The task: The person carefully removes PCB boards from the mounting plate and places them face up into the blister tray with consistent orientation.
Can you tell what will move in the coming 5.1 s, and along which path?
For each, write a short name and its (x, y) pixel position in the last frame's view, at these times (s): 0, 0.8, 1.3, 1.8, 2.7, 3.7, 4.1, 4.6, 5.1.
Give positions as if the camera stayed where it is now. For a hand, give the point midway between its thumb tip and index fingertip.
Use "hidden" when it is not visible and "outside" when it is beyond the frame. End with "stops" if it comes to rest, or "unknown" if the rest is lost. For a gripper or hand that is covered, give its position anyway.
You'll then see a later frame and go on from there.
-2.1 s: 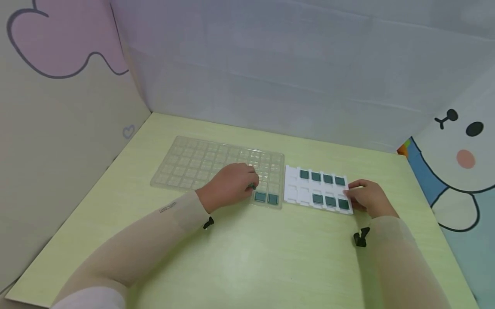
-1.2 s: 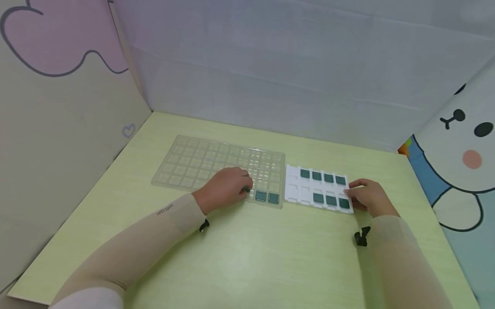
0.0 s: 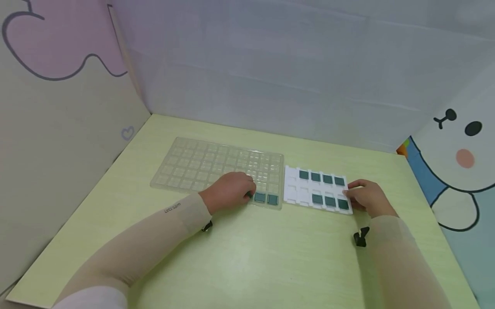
left hand: (246, 196) (247, 197) (247, 197) (249, 195) (267, 188) (293, 180) (302, 176) (304, 173) (306, 174)

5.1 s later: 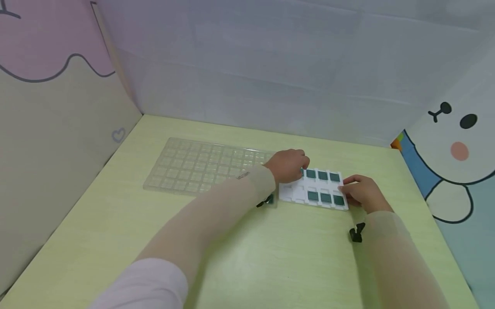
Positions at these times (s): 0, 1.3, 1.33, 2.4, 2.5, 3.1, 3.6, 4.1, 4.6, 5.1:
small green square PCB: (301, 173) hidden hidden hidden hidden hidden hidden (294, 170) (282, 164) (267, 161)
left hand: (301, 172) (300, 175) (300, 175) (300, 171) (300, 171) (299, 169) (298, 169) (290, 170) (278, 165) (263, 164)

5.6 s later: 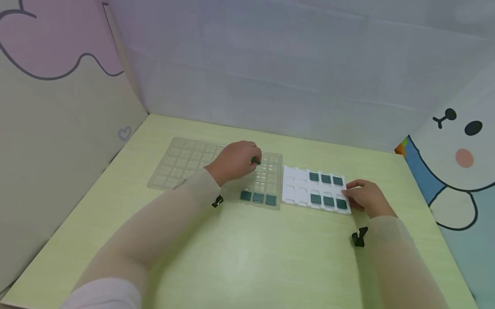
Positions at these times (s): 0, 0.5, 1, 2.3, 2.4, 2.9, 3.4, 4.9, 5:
small green square PCB: (256, 161) (242, 170) (234, 172) (231, 191) stops
left hand: (255, 164) (241, 173) (233, 175) (230, 192) (230, 193) (230, 194) (232, 194) (236, 184) (238, 183)

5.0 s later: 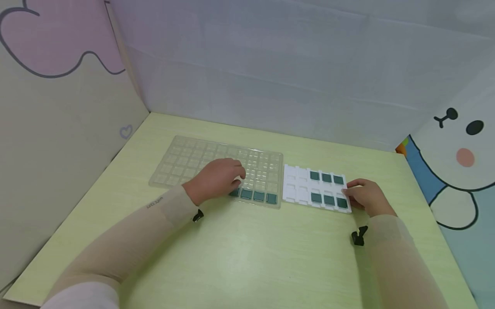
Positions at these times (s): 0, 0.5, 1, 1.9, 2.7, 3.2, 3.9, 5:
left hand: (239, 182) (256, 179) (277, 179) (305, 186) (322, 194) (322, 194) (321, 196) (319, 200)

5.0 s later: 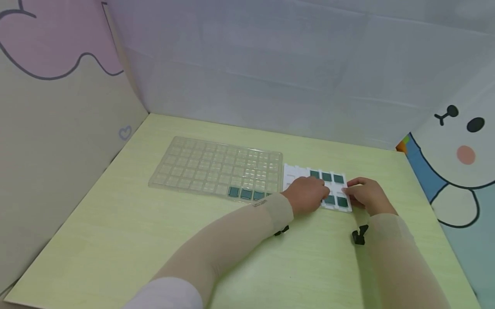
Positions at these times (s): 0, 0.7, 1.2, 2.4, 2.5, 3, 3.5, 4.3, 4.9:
small green square PCB: hidden hidden hidden hidden hidden hidden (316, 198) (298, 194) (286, 194)
left hand: (319, 200) (320, 198) (320, 197) (318, 196) (318, 197) (318, 198) (312, 198) (296, 193) (284, 193)

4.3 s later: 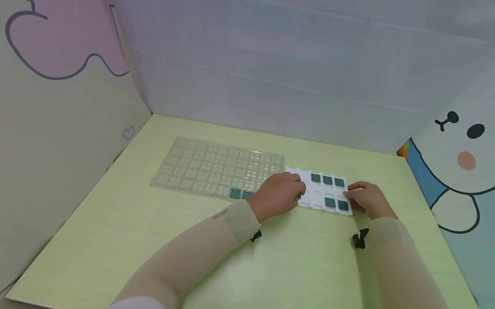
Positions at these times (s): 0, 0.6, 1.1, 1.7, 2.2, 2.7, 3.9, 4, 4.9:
small green square PCB: (299, 197) (287, 196) (278, 194) (268, 192) (258, 193) (248, 189) (227, 186) (225, 185) (222, 187)
left hand: (297, 195) (285, 195) (276, 195) (267, 193) (257, 194) (246, 191) (227, 189) (227, 189) (224, 192)

